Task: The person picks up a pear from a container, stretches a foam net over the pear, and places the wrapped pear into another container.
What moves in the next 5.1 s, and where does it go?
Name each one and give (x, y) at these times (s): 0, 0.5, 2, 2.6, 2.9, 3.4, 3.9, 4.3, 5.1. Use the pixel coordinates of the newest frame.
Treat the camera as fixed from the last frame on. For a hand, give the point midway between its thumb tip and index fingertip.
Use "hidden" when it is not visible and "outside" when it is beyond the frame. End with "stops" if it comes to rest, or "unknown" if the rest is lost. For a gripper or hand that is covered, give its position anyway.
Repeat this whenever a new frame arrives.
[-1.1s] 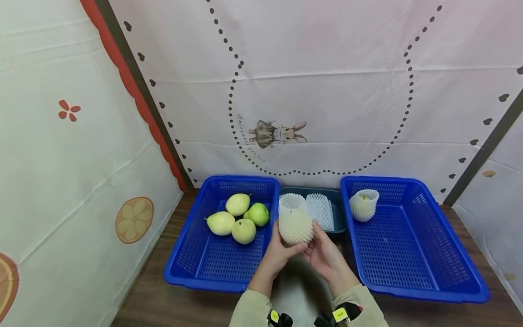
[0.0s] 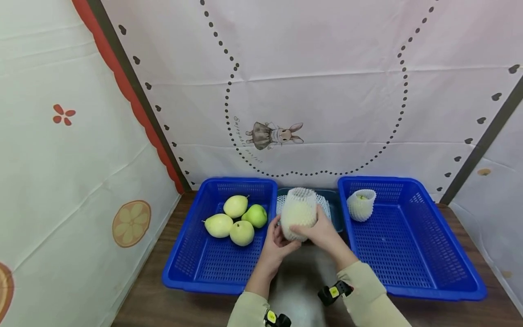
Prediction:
pale yellow pear: (298, 221) (400, 184) (390, 208) stops
white foam net sleeve: (299, 214) (403, 180) (392, 205) stops
round yellow-green pear: (242, 233) (242, 233) (242, 233) (242, 233) (244, 234) (245, 243) (246, 235) (257, 226) (296, 225)
left hand: (280, 226) (279, 225) (280, 227) (234, 215) (235, 230) (240, 240) (240, 230) (251, 219) (286, 219)
right hand: (292, 211) (388, 180) (354, 224) (338, 235) (338, 233) unknown

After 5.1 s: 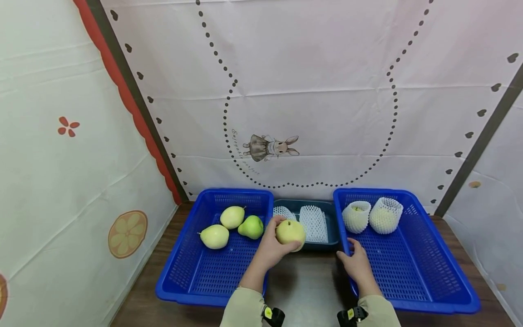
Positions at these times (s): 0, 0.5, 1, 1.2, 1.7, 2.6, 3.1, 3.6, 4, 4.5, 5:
round yellow-green pear: (291, 234) (304, 244) (307, 263) (307, 265) (306, 266) (305, 268) (305, 268) (305, 268) (305, 268) (305, 267) (306, 263)
white foam net sleeve: (313, 223) (313, 223) (313, 223) (313, 223) (313, 223) (309, 222) (306, 208) (302, 230) (278, 228) (256, 231) (256, 233)
left hand: (282, 228) (296, 237) (298, 258) (298, 260) (297, 260) (260, 247) (260, 236) (274, 233) (265, 221) (243, 225) (243, 225)

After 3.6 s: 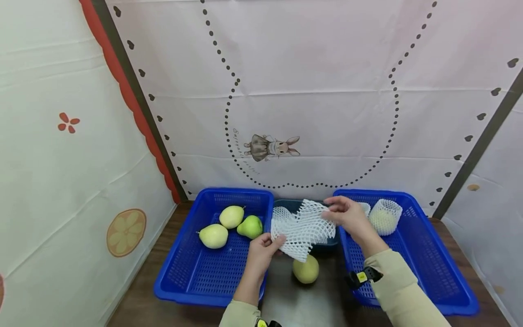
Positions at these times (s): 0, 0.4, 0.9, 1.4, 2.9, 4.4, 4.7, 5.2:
round yellow-green pear: (306, 269) (306, 269) (305, 267) (306, 263) (289, 244) (287, 234) (286, 232) (292, 229)
white foam net sleeve: (302, 230) (278, 228) (256, 231) (255, 233) (280, 228) (288, 229) (285, 225) (293, 223)
left hand: (274, 233) (266, 221) (243, 225) (243, 224) (274, 234) stops
right hand: (308, 209) (295, 211) (293, 253) (294, 262) (288, 234) (289, 231) (291, 229) (283, 221)

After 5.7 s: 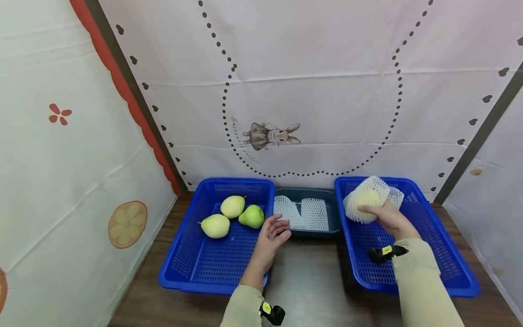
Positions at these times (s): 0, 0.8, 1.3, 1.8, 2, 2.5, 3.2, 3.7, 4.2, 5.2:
round yellow-green pear: (364, 204) (362, 225) stops
white foam net sleeve: (366, 200) (363, 223) (364, 224) (362, 226) (367, 225) stops
pale yellow pear: (215, 226) (215, 226) (215, 226) (215, 226) (215, 226) (217, 224) (217, 219) (248, 209) (281, 221) (310, 250)
left hand: (275, 222) (275, 222) (275, 222) (274, 222) (273, 220) (198, 219) (204, 217) (236, 206) (271, 217) (300, 247)
right hand: (350, 199) (353, 224) (351, 226) (352, 222) (333, 228) stops

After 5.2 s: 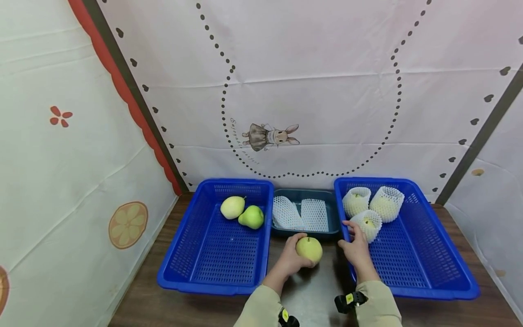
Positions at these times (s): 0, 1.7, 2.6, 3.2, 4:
white foam net sleeve: (314, 214) (314, 214) (299, 202) (307, 222) (262, 222)
left hand: (299, 248) (257, 237) (258, 230) (278, 224) (244, 211)

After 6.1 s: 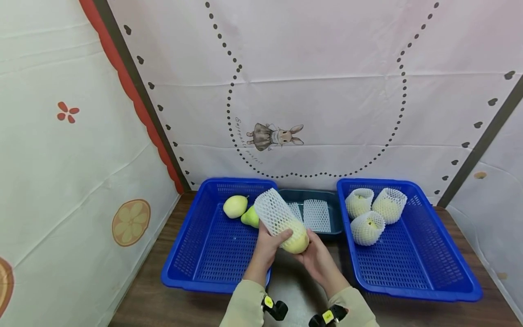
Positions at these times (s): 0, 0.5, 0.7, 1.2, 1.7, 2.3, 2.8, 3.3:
pale yellow pear: (293, 236) (291, 231) (291, 228) (291, 225) (291, 224) (292, 220) (304, 215) (401, 195)
white foam net sleeve: (278, 216) (286, 218) (288, 218) (290, 217) (290, 216) (292, 214) (306, 208) (406, 191)
right hand: (291, 225) (288, 218) (289, 219) (290, 218) (293, 218) (293, 211) (298, 206) (389, 192)

